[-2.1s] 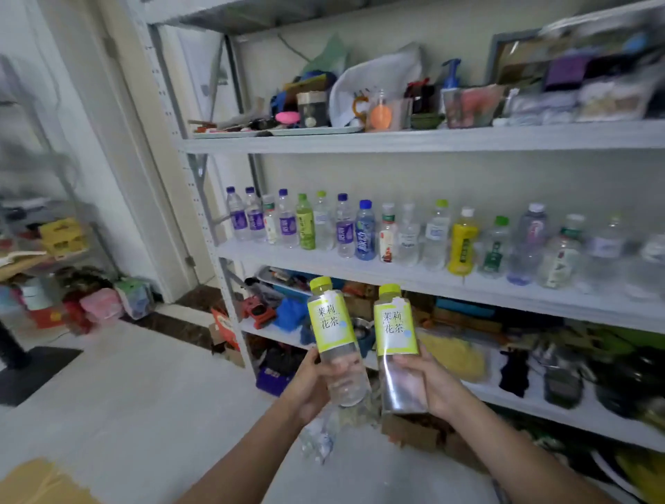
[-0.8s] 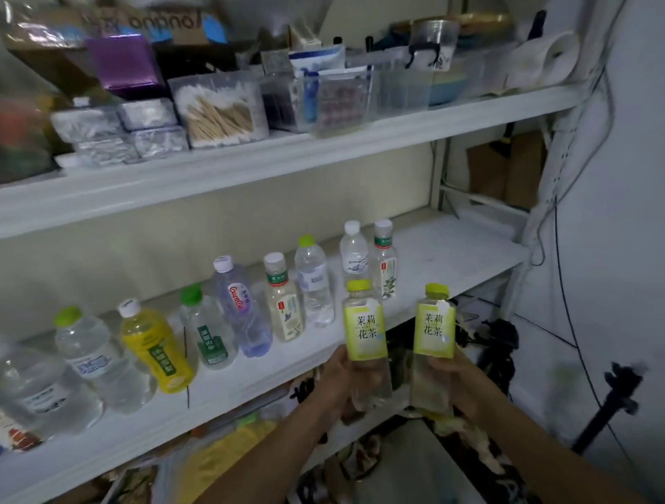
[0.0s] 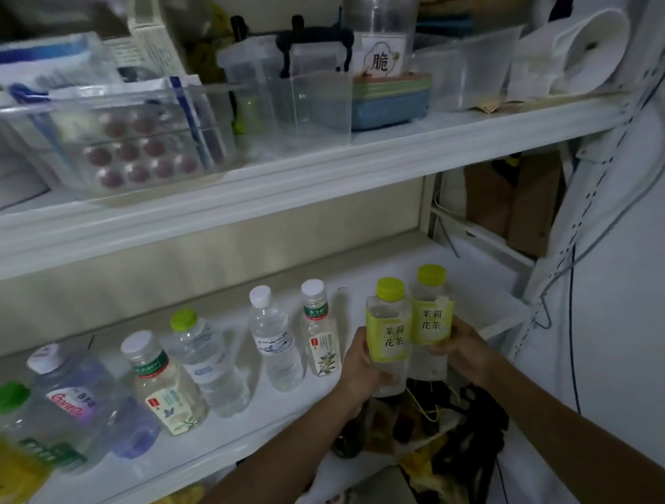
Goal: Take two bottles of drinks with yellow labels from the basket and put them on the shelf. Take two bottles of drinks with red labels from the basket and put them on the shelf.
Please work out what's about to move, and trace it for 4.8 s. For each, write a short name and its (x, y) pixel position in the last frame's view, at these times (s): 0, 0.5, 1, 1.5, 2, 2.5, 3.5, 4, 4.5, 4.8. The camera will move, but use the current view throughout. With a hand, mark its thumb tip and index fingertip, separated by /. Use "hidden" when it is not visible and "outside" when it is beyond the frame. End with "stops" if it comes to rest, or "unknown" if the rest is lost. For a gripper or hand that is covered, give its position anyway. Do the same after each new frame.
yellow-label jasmine tea bottle: (389, 337) (374, 313) (367, 312) (359, 301) stops
yellow-label jasmine tea bottle: (430, 322) (417, 297) (409, 295) (398, 286) stops
left hand: (397, 377)/(381, 335) (382, 350)/(362, 316) (392, 341)/(355, 327) (377, 327)/(349, 316) (392, 327)/(348, 332) outside/(273, 478) unknown
right hand: (430, 359)/(417, 317) (415, 329)/(405, 300) (410, 340)/(405, 311) (403, 330)/(397, 302) (411, 331)/(408, 310) (358, 473)/(361, 412) unknown

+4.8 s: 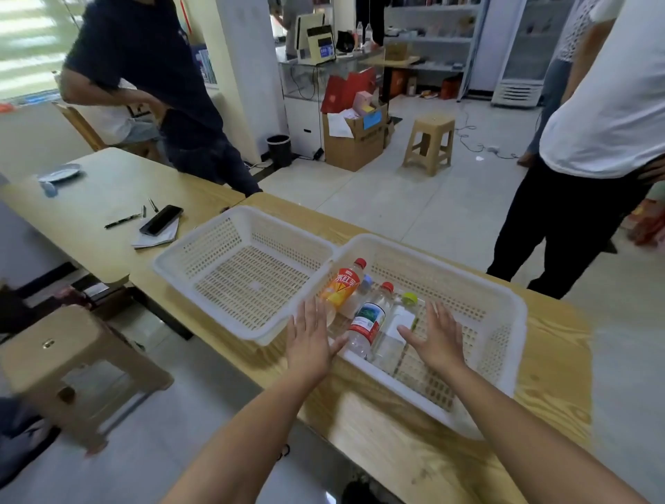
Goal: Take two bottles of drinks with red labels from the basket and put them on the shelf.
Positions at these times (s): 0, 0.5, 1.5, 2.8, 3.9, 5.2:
red-and-orange-label iced tea bottle: (339, 289) (343, 281) (357, 281) outside hidden hidden
red-and-white-label water bottle: (369, 319) (365, 319) (384, 296) hidden hidden hidden
left hand: (348, 330)/(316, 296) (346, 296)/(330, 283) (362, 285)/(358, 292) unknown
right hand: (399, 326)/(427, 298) (355, 306)/(370, 314) (357, 304)/(372, 304) unknown

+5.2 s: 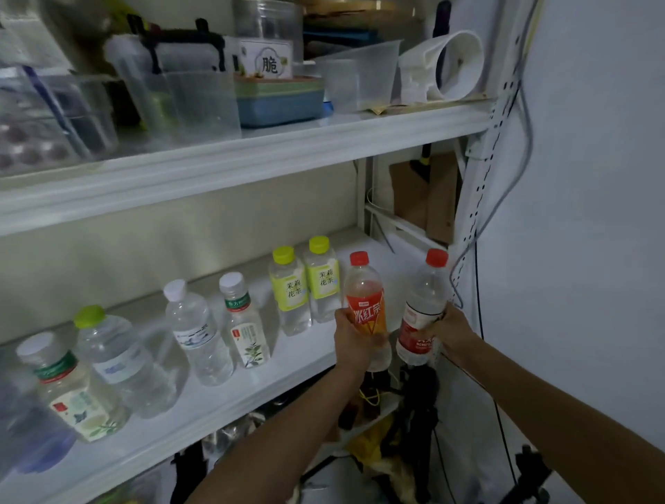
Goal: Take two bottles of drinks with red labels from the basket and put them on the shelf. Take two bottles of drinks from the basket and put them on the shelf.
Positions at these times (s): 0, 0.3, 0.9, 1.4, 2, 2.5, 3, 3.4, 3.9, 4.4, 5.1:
red-and-orange-label iced tea bottle: (367, 311) (378, 277) (369, 259) (359, 273) (362, 272) (357, 266) (359, 262) (359, 262) (359, 262) hidden hidden
red-and-white-label water bottle: (423, 309) (410, 286) (397, 264) (392, 263) (389, 264) (388, 263) (384, 258) (384, 258) (384, 258) hidden hidden
left hand: (390, 334)/(357, 313) (392, 303)/(369, 282) (383, 279)/(359, 266) (379, 289)/(350, 285) (382, 288)/(353, 284) (376, 286)/(349, 283) (394, 292)/(348, 291) (355, 388)/(325, 337) outside unknown
right hand: (408, 336)/(413, 307) (401, 301)/(404, 284) (398, 275)/(397, 256) (393, 281)/(391, 259) (392, 282)/(391, 257) (392, 284)/(393, 259) (401, 312)/(411, 277) (375, 375)/(371, 317) outside/(215, 427) unknown

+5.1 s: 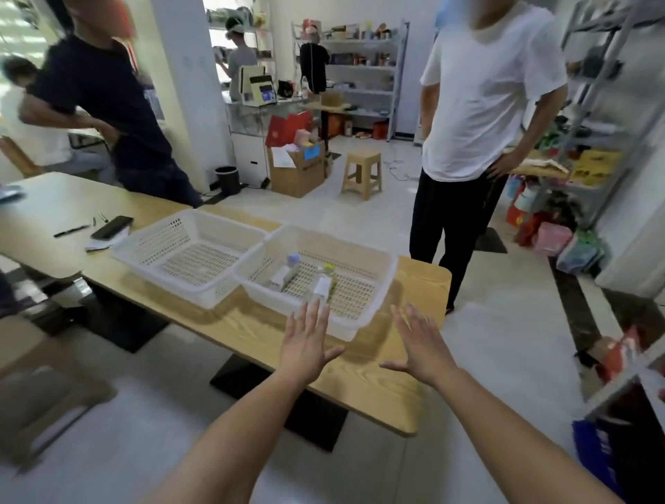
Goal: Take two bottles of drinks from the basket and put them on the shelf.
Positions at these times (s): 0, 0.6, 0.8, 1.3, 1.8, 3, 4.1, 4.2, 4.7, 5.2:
blue-label white tea bottle: (284, 273) (284, 273) (284, 273) (281, 275) (295, 277) (527, 309) hidden hidden hidden hidden
yellow-label jasmine tea bottle: (321, 290) (321, 290) (321, 290) (318, 281) (340, 290) (590, 380) hidden hidden hidden hidden
left hand: (345, 343)/(324, 300) (296, 276)/(278, 259) (292, 270)/(280, 254) (280, 293)/(278, 279) (291, 282)/(286, 274) (531, 311)/(544, 317) unknown
right hand: (376, 359)/(395, 301) (324, 290)/(332, 264) (311, 283)/(324, 267) (303, 295)/(329, 276) (327, 296)/(350, 299) (533, 384)/(555, 389) unknown

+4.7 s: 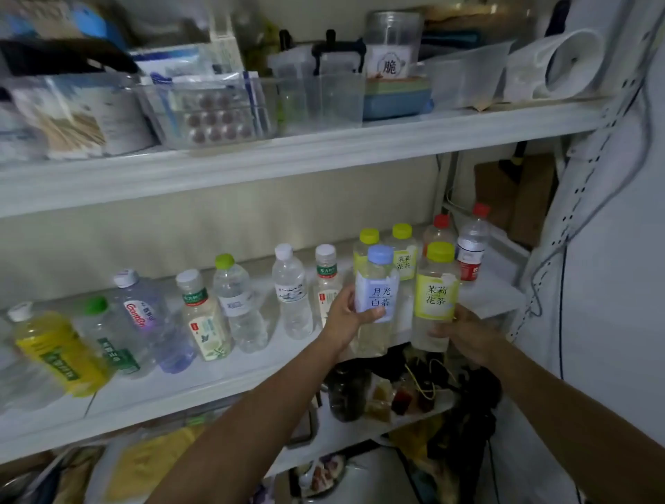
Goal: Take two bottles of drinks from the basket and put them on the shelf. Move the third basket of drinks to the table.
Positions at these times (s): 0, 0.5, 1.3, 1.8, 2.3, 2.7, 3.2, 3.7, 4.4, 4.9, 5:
blue-label white tea bottle: (375, 301) (381, 285) (378, 285) (377, 284) (375, 285) hidden hidden hidden hidden hidden hidden
yellow-label jasmine tea bottle: (434, 297) (427, 281) (419, 276) (415, 275) (410, 279) hidden hidden hidden hidden hidden hidden
left hand: (390, 311)/(372, 296) (389, 299)/(373, 281) (382, 319)/(367, 295) (380, 317)/(364, 296) (284, 449)/(236, 400) outside unknown
right hand: (429, 337)/(422, 307) (423, 321)/(415, 298) (418, 314)/(418, 292) (412, 313)/(412, 292) (343, 435)/(345, 364) outside unknown

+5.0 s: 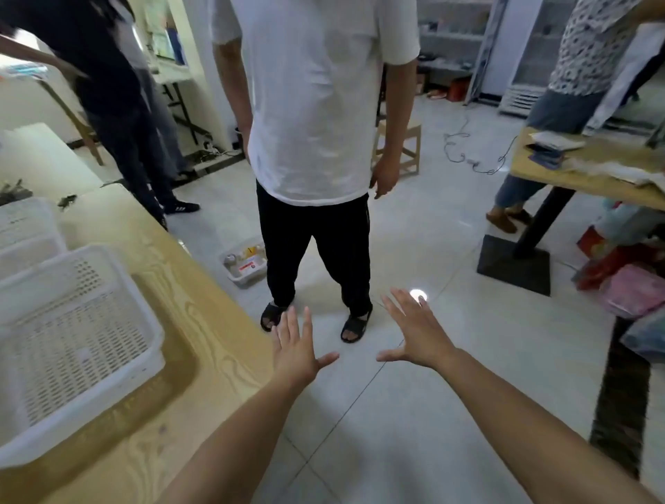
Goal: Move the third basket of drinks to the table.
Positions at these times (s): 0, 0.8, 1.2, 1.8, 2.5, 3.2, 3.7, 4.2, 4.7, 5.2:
white basket of assorted drinks: (245, 262) (245, 262) (245, 262) (245, 262) (245, 262) (253, 257) (256, 262) (256, 260) (245, 210) (262, 149)
left hand: (339, 348)/(304, 304) (341, 260)/(307, 238) (298, 231)/(264, 213) (243, 197)/(215, 184) (235, 246)/(218, 242) (237, 267)/(222, 261) (242, 270)/(226, 264) (239, 269)/(225, 261) (224, 220)/(208, 213) (234, 156)/(228, 143)
right hand: (373, 356)/(384, 289) (368, 253)/(361, 213) (329, 213)/(317, 183) (277, 173)/(273, 154) (268, 229)/(270, 214) (267, 248)/(268, 237) (272, 255)/(269, 241) (272, 251)/(270, 237) (265, 202)/(263, 187) (289, 150)/(299, 132)

